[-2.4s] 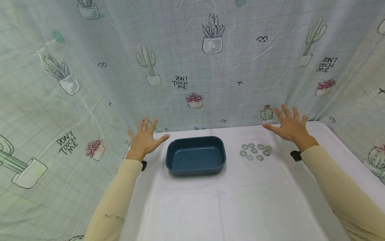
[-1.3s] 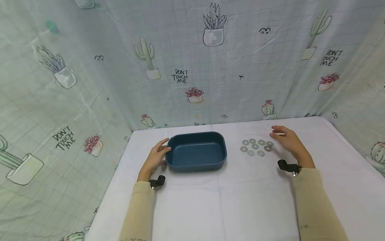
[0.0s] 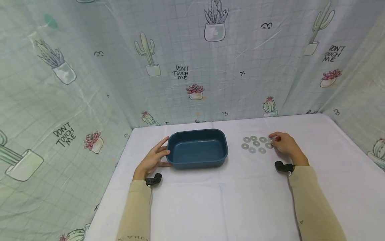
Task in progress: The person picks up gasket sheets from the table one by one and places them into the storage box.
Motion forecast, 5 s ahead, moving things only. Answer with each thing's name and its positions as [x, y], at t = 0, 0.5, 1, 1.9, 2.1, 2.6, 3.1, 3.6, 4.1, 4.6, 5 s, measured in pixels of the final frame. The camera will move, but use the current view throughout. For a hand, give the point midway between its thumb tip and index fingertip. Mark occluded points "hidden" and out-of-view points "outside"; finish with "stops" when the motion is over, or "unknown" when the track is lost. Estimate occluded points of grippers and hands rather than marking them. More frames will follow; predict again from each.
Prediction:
silver metal ring gasket: [271, 140] [272, 139] [272, 140] [264, 131] [256, 126] [240, 125] [221, 134] [211, 142] [206, 145] [199, 139] [190, 138]
right hand: [271, 140] [272, 140] [272, 140] [261, 128] [256, 125] [240, 123] [220, 133] [209, 141] [203, 144] [197, 139] [188, 137]

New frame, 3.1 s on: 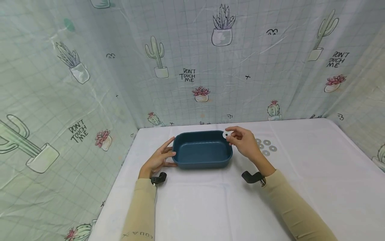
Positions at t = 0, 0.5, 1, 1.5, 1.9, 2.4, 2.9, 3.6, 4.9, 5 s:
silver metal ring gasket: [227, 135] [216, 142] [211, 145] [205, 140] [196, 138] [187, 138] [185, 140] [186, 146] stops
right hand: [225, 134] [214, 142] [209, 145] [202, 139] [194, 137] [185, 137] [183, 139] [184, 145] [189, 135] [197, 133]

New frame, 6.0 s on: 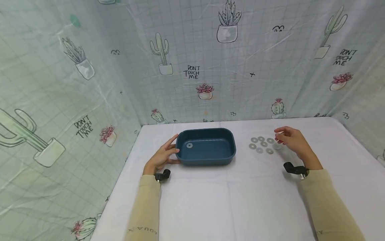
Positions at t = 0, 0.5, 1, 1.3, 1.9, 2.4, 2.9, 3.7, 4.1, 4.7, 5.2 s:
silver metal ring gasket: [277, 147] [277, 147] [276, 146] [276, 146] [276, 146] [276, 146] [277, 146] [277, 144] [276, 137] [272, 133] [266, 130]
right hand: [275, 133] [276, 143] [277, 146] [276, 147] [277, 147] [276, 147] [275, 146] [276, 143] [275, 136] [271, 131] [266, 127]

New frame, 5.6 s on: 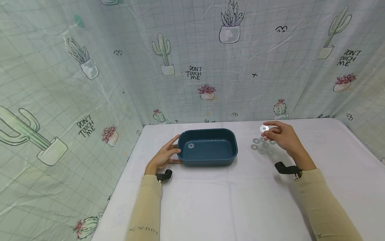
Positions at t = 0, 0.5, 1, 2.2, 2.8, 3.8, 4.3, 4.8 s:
silver metal ring gasket: [264, 129] [257, 128] [247, 132] [224, 141] [210, 136] [196, 132] [195, 134] [197, 138]
right hand: [265, 128] [257, 128] [247, 131] [224, 140] [209, 136] [195, 131] [194, 132] [195, 137]

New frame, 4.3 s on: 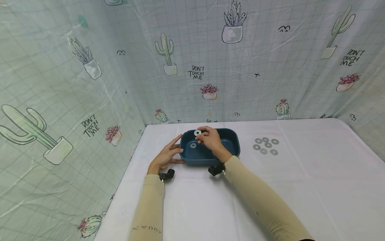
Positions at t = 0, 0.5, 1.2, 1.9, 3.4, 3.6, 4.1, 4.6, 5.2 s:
silver metal ring gasket: [197, 133] [199, 137] [200, 143] stops
right hand: [196, 132] [197, 136] [197, 142] [199, 146] [256, 124] [269, 125] [279, 131] [278, 139] [276, 141]

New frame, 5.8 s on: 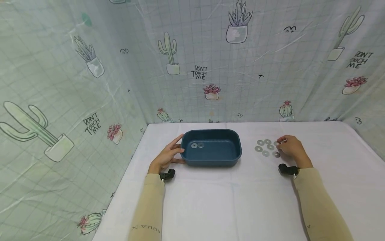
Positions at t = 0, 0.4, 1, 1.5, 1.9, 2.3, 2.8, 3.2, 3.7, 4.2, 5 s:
silver metal ring gasket: [277, 143] [278, 143] [279, 144] [280, 143] [279, 139] [278, 133] [272, 128] [264, 126] [248, 130] [233, 137] [221, 144]
right hand: [279, 145] [280, 145] [279, 145] [280, 142] [280, 137] [279, 131] [273, 126] [265, 125] [248, 130] [233, 137] [220, 144]

